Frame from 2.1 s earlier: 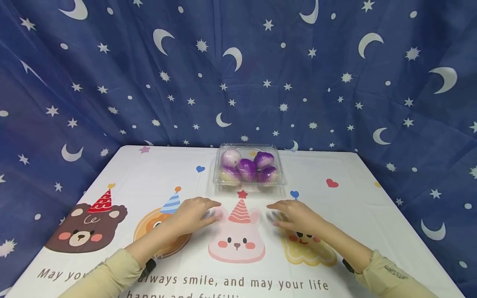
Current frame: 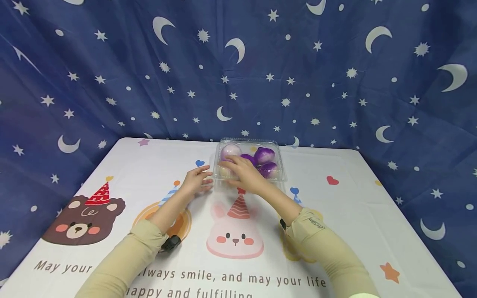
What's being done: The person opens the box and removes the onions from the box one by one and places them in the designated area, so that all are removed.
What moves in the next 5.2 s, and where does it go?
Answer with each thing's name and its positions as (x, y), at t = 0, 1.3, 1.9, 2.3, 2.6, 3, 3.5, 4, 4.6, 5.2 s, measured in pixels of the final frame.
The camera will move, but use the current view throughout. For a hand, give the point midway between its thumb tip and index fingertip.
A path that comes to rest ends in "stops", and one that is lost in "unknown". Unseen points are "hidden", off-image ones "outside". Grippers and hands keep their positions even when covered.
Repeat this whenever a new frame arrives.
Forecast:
left hand: (208, 170) (216, 171) (216, 172) (216, 172) (216, 173) (213, 174) (214, 174) (213, 174) (211, 173) (218, 181)
right hand: (221, 173) (217, 176) (215, 174) (217, 173) (215, 176) (216, 174) (220, 172) (218, 174) (240, 173) (278, 178)

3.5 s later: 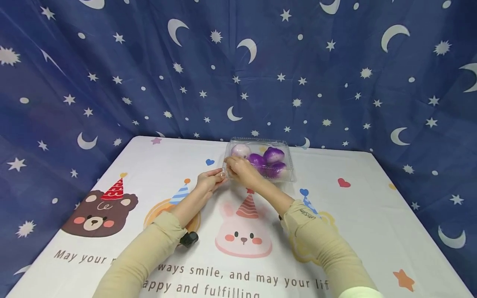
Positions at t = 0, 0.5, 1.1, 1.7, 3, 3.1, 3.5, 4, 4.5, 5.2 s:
left hand: (223, 173) (223, 173) (221, 172) (228, 180) (267, 182) (273, 182) (280, 180) (281, 179) (282, 182) (281, 187)
right hand: (230, 172) (227, 173) (250, 173) (288, 179) (290, 180) (290, 180) (291, 181) (290, 180) (291, 161) (296, 139)

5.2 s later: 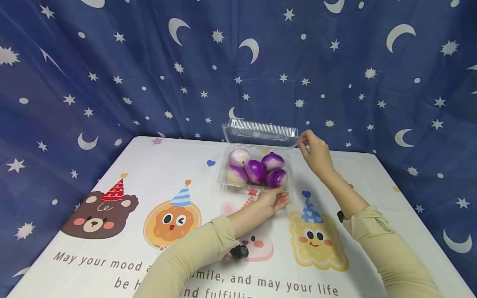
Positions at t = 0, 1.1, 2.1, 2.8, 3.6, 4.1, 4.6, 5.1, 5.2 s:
clear plastic clamshell box: (257, 160) (260, 159) (261, 162) (262, 166) (262, 174) (262, 178) stops
purple onion: (273, 161) (273, 161) (275, 168) (278, 174) (279, 179) stops
purple and white onion: (277, 178) (277, 178) (280, 186) (282, 193) (285, 200) stops
left hand: (283, 189) (236, 170) (223, 177) (224, 181) (225, 187) stops
right hand: (298, 140) (293, 138) (293, 138) (294, 141) (293, 149) (288, 155) stops

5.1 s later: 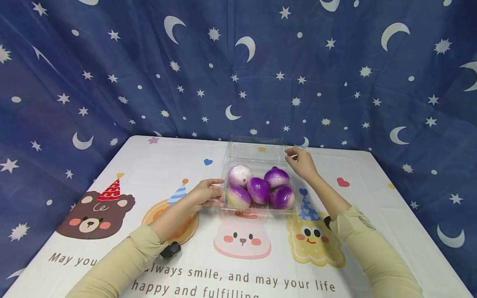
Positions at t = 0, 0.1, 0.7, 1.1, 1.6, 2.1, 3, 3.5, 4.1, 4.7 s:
purple onion: (277, 177) (277, 177) (277, 177) (276, 177) (276, 177) (275, 177) (276, 175) (281, 168) (291, 163) (301, 162)
right hand: (286, 154) (284, 156) (279, 171) (279, 174) (277, 174) (276, 174) (277, 171) (282, 165) (293, 163) (303, 162)

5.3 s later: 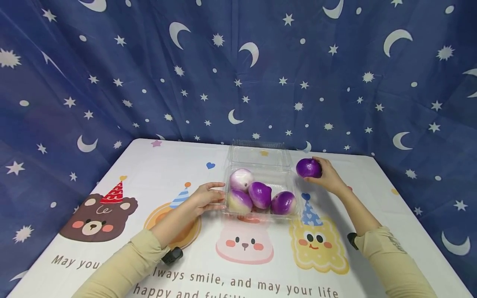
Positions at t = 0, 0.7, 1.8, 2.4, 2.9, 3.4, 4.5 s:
right hand: (309, 168) (307, 171) (306, 174) (308, 167) (303, 167) (290, 183) (284, 201)

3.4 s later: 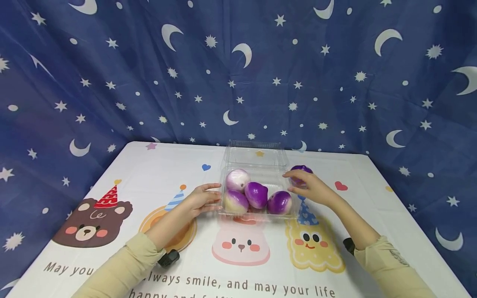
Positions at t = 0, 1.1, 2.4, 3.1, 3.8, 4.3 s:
right hand: (285, 183) (280, 202) (279, 202) (280, 199) (282, 195) (283, 192)

